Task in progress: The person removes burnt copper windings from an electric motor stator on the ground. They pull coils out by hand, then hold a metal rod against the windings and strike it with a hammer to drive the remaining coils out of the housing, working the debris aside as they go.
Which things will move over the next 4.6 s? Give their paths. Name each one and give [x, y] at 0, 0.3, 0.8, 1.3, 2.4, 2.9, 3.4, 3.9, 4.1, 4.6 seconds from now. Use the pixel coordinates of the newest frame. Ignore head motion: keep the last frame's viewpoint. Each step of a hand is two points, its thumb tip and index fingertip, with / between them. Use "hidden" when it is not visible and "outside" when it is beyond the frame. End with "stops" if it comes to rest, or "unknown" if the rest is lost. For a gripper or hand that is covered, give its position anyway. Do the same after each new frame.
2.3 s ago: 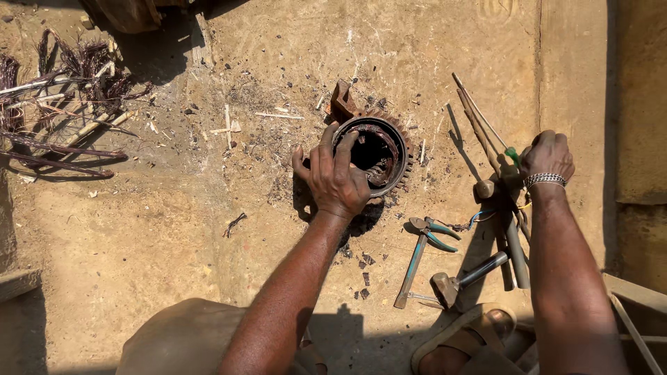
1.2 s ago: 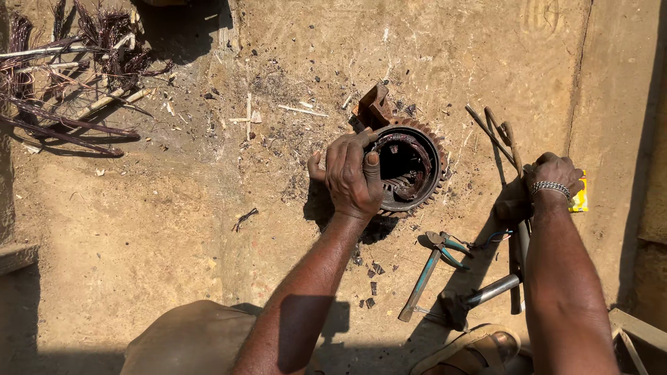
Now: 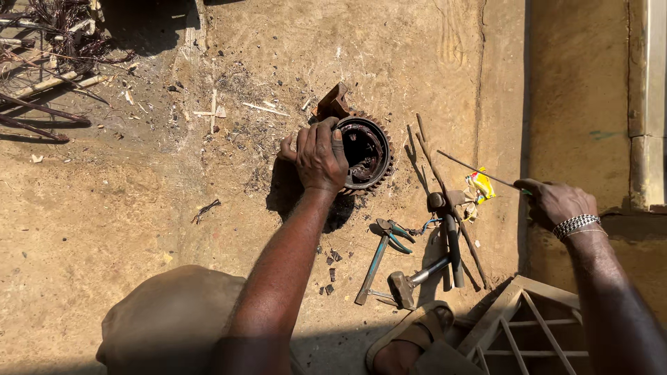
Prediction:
green-handled screwdriver: [496, 179] [479, 201] [457, 198] [456, 185] [417, 153] [438, 150] [401, 137] [411, 139] [423, 173] [390, 192]
left hand: [336, 128]/[336, 121] [340, 126]/[338, 110] [344, 123]/[341, 108] [341, 123]/[340, 109] [340, 133]/[340, 114] [348, 133]/[344, 110] [340, 133]/[337, 107] [342, 126]/[341, 110] [345, 125]/[343, 111] [340, 115]/[339, 113]
right hand: [528, 196]/[517, 176] [537, 242]/[523, 216] [504, 223]/[481, 203] [503, 203]/[481, 191] [508, 124]/[480, 151] [538, 119]/[503, 145] [468, 81]/[450, 118] [462, 105]/[449, 129] [494, 164]/[470, 184] [410, 208]/[414, 224]

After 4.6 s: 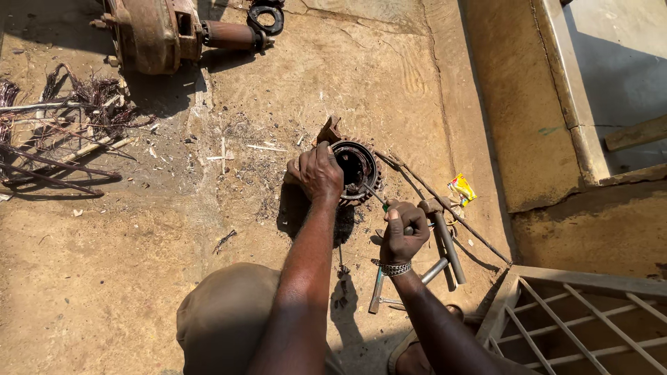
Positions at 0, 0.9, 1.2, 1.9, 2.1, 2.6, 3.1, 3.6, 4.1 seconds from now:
green-handled screwdriver: [381, 201] [443, 204] [400, 219] [390, 222] [394, 220] [393, 222] [392, 223] [391, 225] [410, 210]
finned motor stator housing: [349, 172] [344, 170] [339, 173] [324, 176] [325, 175] [328, 174] stops
teal metal chisel: [377, 286] [377, 286] [377, 286] [377, 286] [375, 281] [368, 274] [367, 275] [370, 274] [371, 268]
left hand: [329, 147]/[328, 145] [368, 180]/[323, 137] [357, 181]/[320, 140] [335, 187]/[315, 137] [337, 186]/[315, 138] [316, 144]/[305, 136] [322, 146]/[308, 138] [339, 189]/[316, 141] [338, 189]/[320, 134]
right hand: [400, 210]/[406, 225] [497, 191]/[483, 206] [359, 232]/[372, 235] [344, 250]/[349, 241] [351, 247]/[358, 238] [354, 248]/[359, 236] [353, 250]/[359, 236] [363, 245]/[374, 230] [390, 224]/[407, 211]

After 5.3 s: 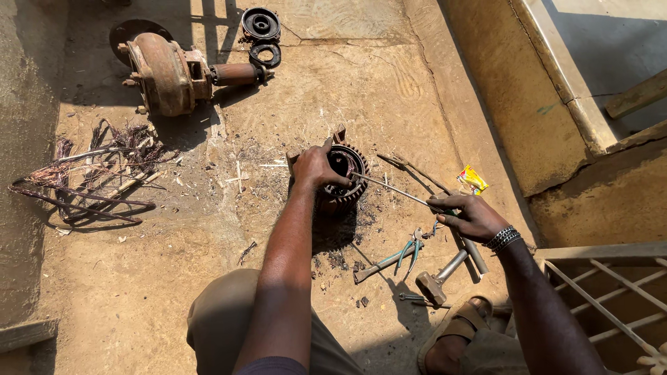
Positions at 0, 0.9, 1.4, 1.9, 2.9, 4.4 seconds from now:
green-handled screwdriver: [411, 197] [411, 196] [412, 197] [412, 198] hidden [383, 192]
left hand: [351, 188]/[330, 138] [352, 188]/[329, 139] [351, 189]/[330, 140] [351, 188]/[329, 139] [354, 190]/[336, 139] [336, 163]/[337, 148]
right hand: [437, 218]/[428, 201] [440, 219]/[431, 202] [439, 219]/[431, 203] [436, 220]/[427, 203] [362, 178]/[365, 176] [397, 199]/[404, 196]

